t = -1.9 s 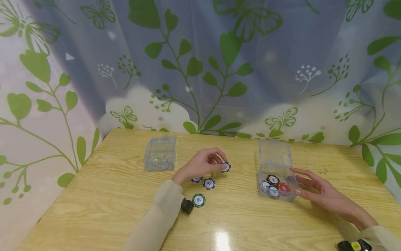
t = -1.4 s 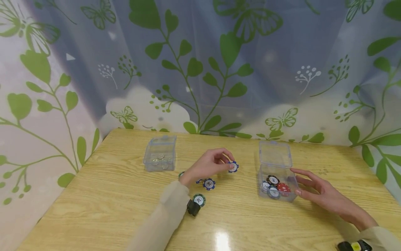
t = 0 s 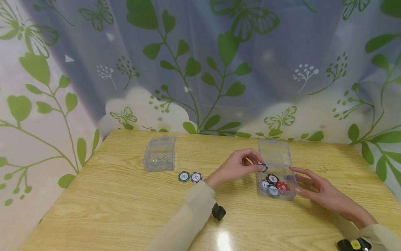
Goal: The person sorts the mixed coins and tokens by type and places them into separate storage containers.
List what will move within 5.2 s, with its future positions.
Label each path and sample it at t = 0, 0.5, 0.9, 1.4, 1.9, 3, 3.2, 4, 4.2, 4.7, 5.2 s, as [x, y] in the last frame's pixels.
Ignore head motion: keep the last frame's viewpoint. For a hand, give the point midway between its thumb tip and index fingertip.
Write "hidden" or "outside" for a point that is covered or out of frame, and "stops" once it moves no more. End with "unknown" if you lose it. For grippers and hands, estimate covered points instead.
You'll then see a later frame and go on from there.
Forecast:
blue and white poker chip: [263, 167] [271, 170] [267, 185] stops
left hand: [259, 164] [268, 166] [268, 166] [264, 165] [254, 163] [219, 172] [216, 175] [209, 182] stops

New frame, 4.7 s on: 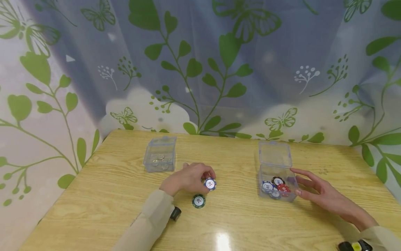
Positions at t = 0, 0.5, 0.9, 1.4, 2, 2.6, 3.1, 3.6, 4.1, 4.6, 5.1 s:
blue and white poker chip: [211, 183] [208, 185] [211, 183] [217, 174] [231, 170] [247, 171] [262, 171] [270, 170] [270, 172] [267, 179] [269, 179]
left hand: [210, 183] [209, 185] [211, 183] [218, 174] [231, 170] [246, 171] [261, 171] [268, 169] stops

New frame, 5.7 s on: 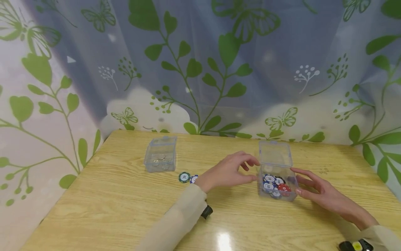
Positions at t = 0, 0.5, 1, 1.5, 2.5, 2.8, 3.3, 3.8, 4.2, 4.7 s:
green and white poker chip: [199, 199] [199, 199] [199, 199] [199, 199] [203, 194] [204, 191] [205, 186] [204, 187] [207, 184] [219, 181]
left hand: [255, 170] [236, 173] [217, 186] [207, 192] [205, 193] [206, 190] [206, 185] [204, 185] [208, 183] [218, 180]

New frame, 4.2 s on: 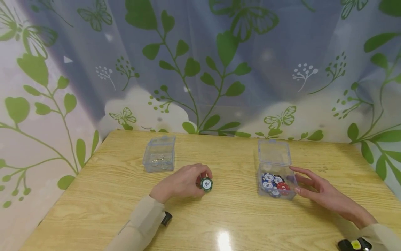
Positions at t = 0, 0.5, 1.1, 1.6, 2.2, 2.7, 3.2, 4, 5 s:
green and white poker chip: [206, 183] [218, 180] [230, 177] [239, 176] [254, 175] [261, 172] [266, 171] [268, 177] [268, 177]
left hand: [207, 183] [218, 179] [230, 177] [239, 176] [253, 175] [260, 173] [265, 171] [265, 171] [249, 172]

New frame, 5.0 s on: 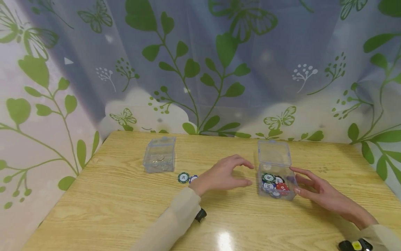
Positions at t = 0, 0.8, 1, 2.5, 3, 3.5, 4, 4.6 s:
blue and white poker chip: [193, 179] hidden hidden [195, 180] [196, 180] [196, 180] [198, 180] [207, 173]
left hand: [249, 173] [224, 172] [219, 170] [195, 179] [195, 179] [197, 179] [199, 178] [207, 173]

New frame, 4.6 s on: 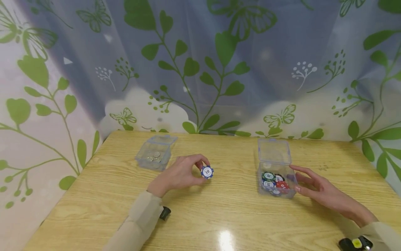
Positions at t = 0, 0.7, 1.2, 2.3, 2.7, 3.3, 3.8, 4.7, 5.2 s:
blue and white poker chip: [207, 172] [221, 172] [235, 173] [259, 173] [268, 174] [273, 175] [280, 176] [284, 185] [284, 185]
left hand: [207, 171] [220, 172] [233, 173] [257, 172] [265, 172] [270, 174] [277, 175] [281, 175] [280, 176]

